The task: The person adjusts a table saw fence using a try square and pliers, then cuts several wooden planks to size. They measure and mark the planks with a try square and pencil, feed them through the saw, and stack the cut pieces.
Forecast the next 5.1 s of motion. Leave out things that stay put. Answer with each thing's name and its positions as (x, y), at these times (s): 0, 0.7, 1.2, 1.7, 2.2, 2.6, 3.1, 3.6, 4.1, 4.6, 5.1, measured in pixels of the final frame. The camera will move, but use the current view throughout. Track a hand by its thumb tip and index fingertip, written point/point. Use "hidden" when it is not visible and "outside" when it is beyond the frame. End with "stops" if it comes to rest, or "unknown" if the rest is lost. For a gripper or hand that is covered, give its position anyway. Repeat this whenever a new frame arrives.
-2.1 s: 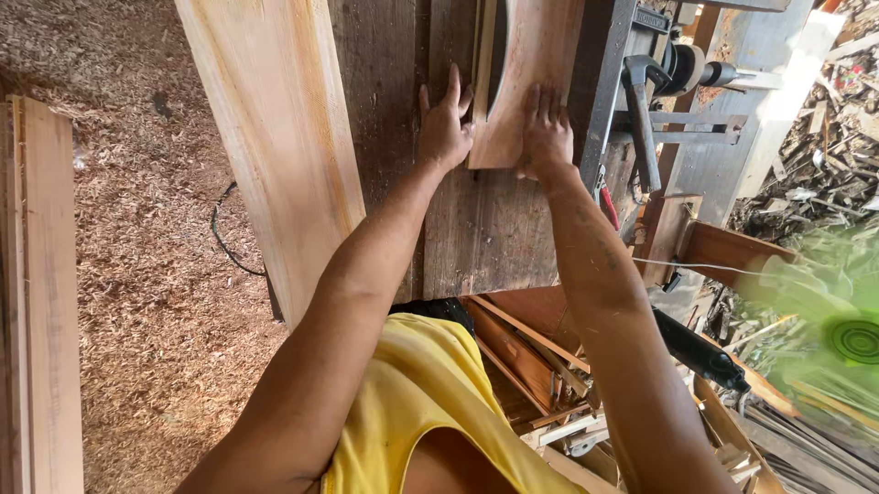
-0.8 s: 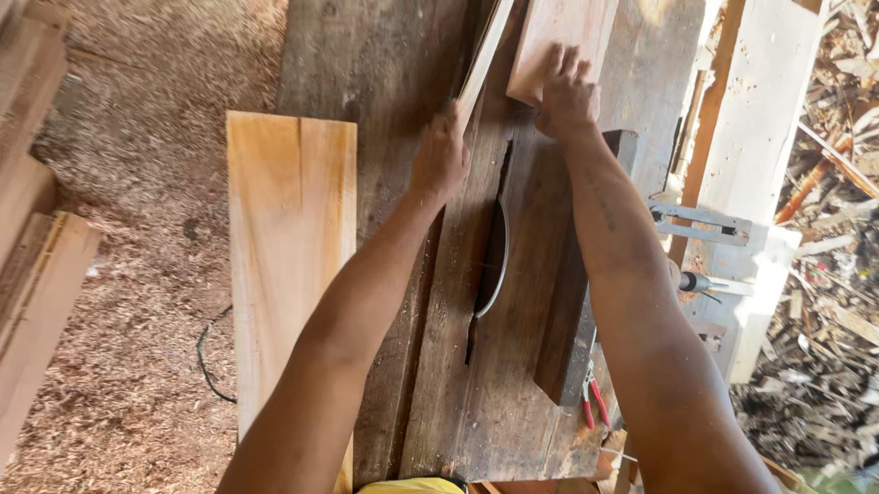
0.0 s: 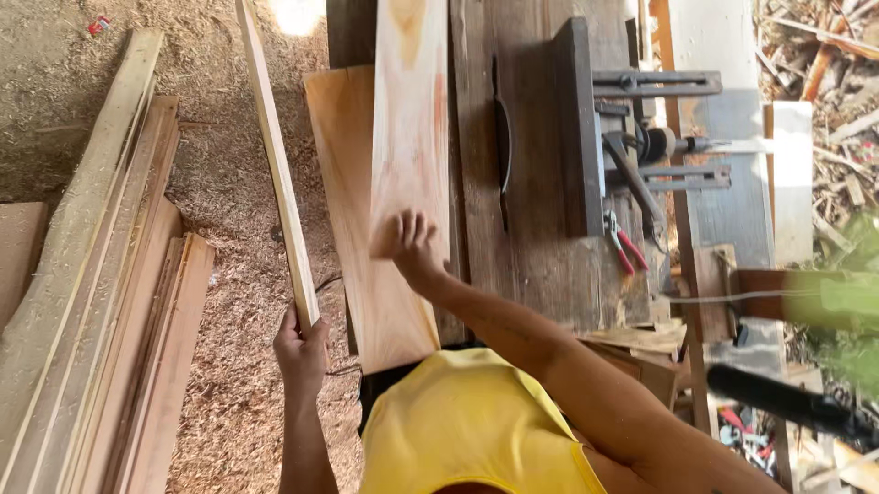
pale wooden plank with red streak: (409, 117) (436, 228) (432, 252) (432, 252) (432, 252) (445, 250) (461, 320) stops
thin pale wood strip: (277, 165) (363, 296) outside outside outside stops
metal try square with dark handle: hidden hidden hidden hidden hidden hidden hidden (582, 249) (466, 339) (450, 336) (443, 338)
left hand: (325, 319)/(308, 296) (396, 370)/(378, 344) outside/(590, 473) (518, 431)/(516, 412) (423, 367)/(411, 357) (395, 336)/(388, 336) (341, 415)/(332, 412) (511, 339)/(494, 316) (416, 360)/(418, 360) (402, 342)/(391, 341) (399, 344)/(388, 342)
right hand: (409, 247)/(397, 212) (424, 401)/(432, 370) outside/(625, 492) outside outside (589, 344)/(587, 341) (589, 140)/(591, 144) (540, 287)/(541, 289) (519, 342)/(514, 344) (496, 345)/(491, 355) (490, 345)/(485, 353)

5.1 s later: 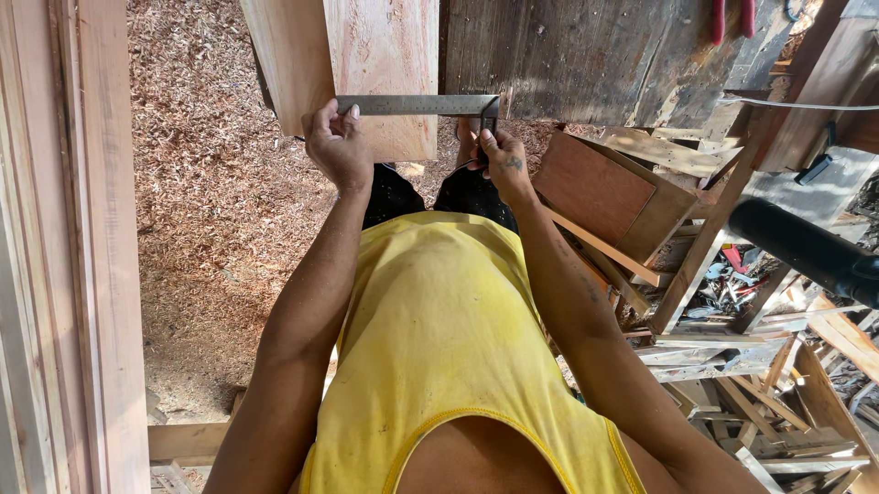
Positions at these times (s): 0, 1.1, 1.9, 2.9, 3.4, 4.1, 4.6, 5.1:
pale wooden plank with red streak: (385, 55) outside outside (536, 301) (716, 341) (740, 318) stops
orange-toned wooden plank: (288, 55) (288, 55) (288, 55) (288, 55) (288, 55) (288, 55) outside (527, 181)
metal try square with dark handle: (419, 106) outside (660, 19) stops
left hand: (353, 104)/(338, 99) (333, 94)/(315, 79) (319, 97)/(303, 100) (461, 226)/(462, 216) (457, 189)/(453, 176) (294, 87)/(269, 92) (418, 127)/(402, 120) (498, 48)/outside
right hand: (482, 127)/(475, 136) outside (612, 10)/(600, 27) (503, 373)/(494, 379) (611, 331)/(590, 336) (623, 268)/(621, 271) (512, 147)/(496, 161) (557, 311)/(543, 304)

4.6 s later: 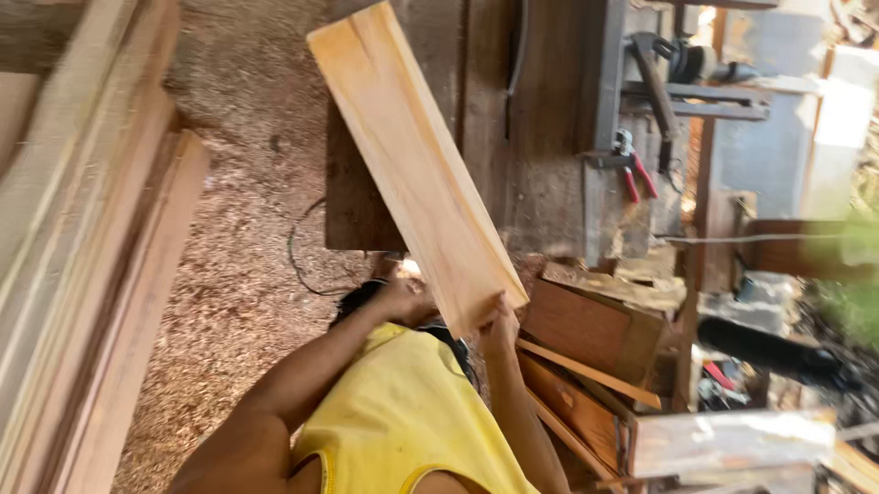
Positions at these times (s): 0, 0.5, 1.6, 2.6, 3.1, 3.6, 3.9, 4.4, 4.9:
orange-toned wooden plank: (416, 167) (514, 295) (528, 239) (535, 193) (540, 147) (539, 121) (544, 112) (542, 99) (547, 91)
thin orange-toned wood strip: hidden hidden hidden hidden (508, 116) (506, 110) (506, 103) (507, 97) (509, 95)
left hand: (431, 274)/(416, 272) (489, 220)/(467, 185) (521, 200)/(500, 151) (507, 186)/(501, 147) (517, 148)/(499, 104) (503, 156)/(501, 126) (501, 139)/(506, 112) (506, 186)/(504, 151) (509, 160)/(510, 121)
right hand: (504, 287)/(493, 299) (564, 445)/(549, 439) (545, 374)/(530, 369) (545, 324)/(530, 325) (552, 278)/(535, 280) (539, 248)/(524, 261) (539, 262)/(544, 209) (532, 248)/(546, 171) (542, 211)/(551, 133)

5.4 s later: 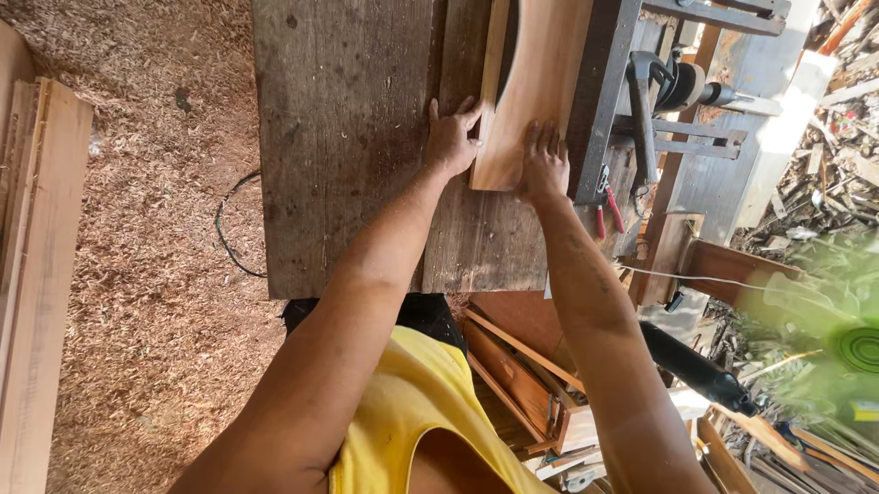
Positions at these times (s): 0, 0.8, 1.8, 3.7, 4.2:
orange-toned wooden plank: (538, 75) (548, 14) outside (318, 126) (328, 134)
thin orange-toned wood strip: (490, 75) (497, 11) outside (279, 127) (334, 177)
left hand: (488, 140)/(490, 89) (479, 68)/(496, 8) outside (311, 273)/(295, 268) (381, 316)/(367, 314)
right hand: (519, 195)/(538, 113) (529, 139)/(549, 43) outside (583, 253)/(568, 246) (451, 295)/(438, 297)

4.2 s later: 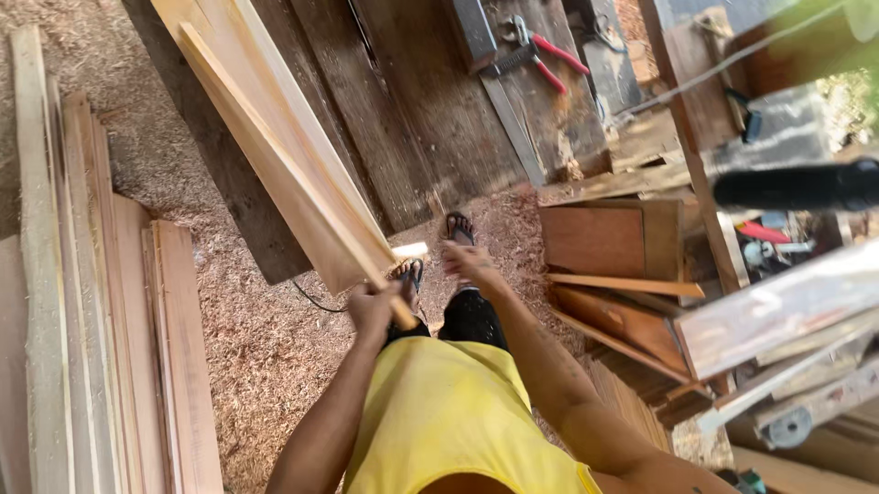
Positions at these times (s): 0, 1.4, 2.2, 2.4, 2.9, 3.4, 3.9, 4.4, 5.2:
orange-toned wooden plank: (282, 130) (282, 130) (282, 130) (282, 130) (310, 161) (313, 150) (322, 208) (316, 204) (281, 181)
thin orange-toned wood strip: (295, 178) (824, 362) (804, 385) stops
metal try square with dark handle: (511, 121) (511, 121) (511, 121) (511, 121) (511, 121) (489, 104) (494, 141) (499, 153) (573, 169)
left hand: (396, 287)/(386, 291) (467, 294)/(458, 289) (387, 320)/(387, 328) (347, 280)/(341, 290) (353, 270)/(345, 274) (376, 271)/(350, 271) (337, 282)/(338, 277) (392, 249)/(338, 227) (347, 309)/(298, 269)
right hand: (447, 238)/(442, 248) (772, 400)/(767, 413) (659, 344)/(635, 344) (617, 334)/(601, 337) (537, 264)/(535, 264) (497, 151)/(534, 137) (526, 186)/(529, 178) (550, 135)/(555, 123) (561, 188)/(548, 185)

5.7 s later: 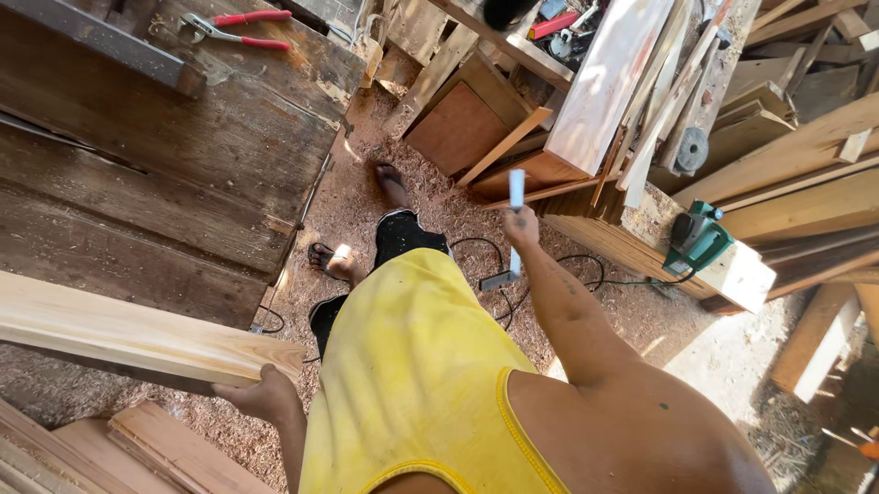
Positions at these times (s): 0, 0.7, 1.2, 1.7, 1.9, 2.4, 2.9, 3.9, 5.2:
pale wooden plank with red streak: (611, 75) (611, 75) (637, 73) (651, 38) (679, 8) (664, 29) (646, 40) (593, 71) hidden
orange-toned wooden plank: (137, 333) (187, 317) (205, 283) hidden hidden hidden hidden (164, 348) (114, 312)
metal try square with dark handle: (516, 233) (582, 197) (590, 151) (556, 157) (566, 162) (562, 170) (554, 173) (467, 176) (221, 280)
yellow pencil: hidden hidden hidden (705, 50) (705, 50) (680, 50) (715, 31) hidden (237, 336)
left hand: (269, 369)/(212, 388) (280, 346)/(255, 348) (337, 237)/(330, 229) (665, 86)/(666, 75) (660, 62)/(650, 62) (633, 52)/(624, 56) (667, 36)/(662, 36) (268, 350)/(282, 349) (269, 296)/(234, 308)
right hand: (502, 200)/(504, 214) (582, 164)/(577, 173) (563, 161)/(570, 169) (534, 161)/(549, 160) (537, 154)/(556, 152) (539, 167)/(559, 164) (536, 170)/(553, 167) (465, 180)/(480, 180) (243, 245)/(230, 256)

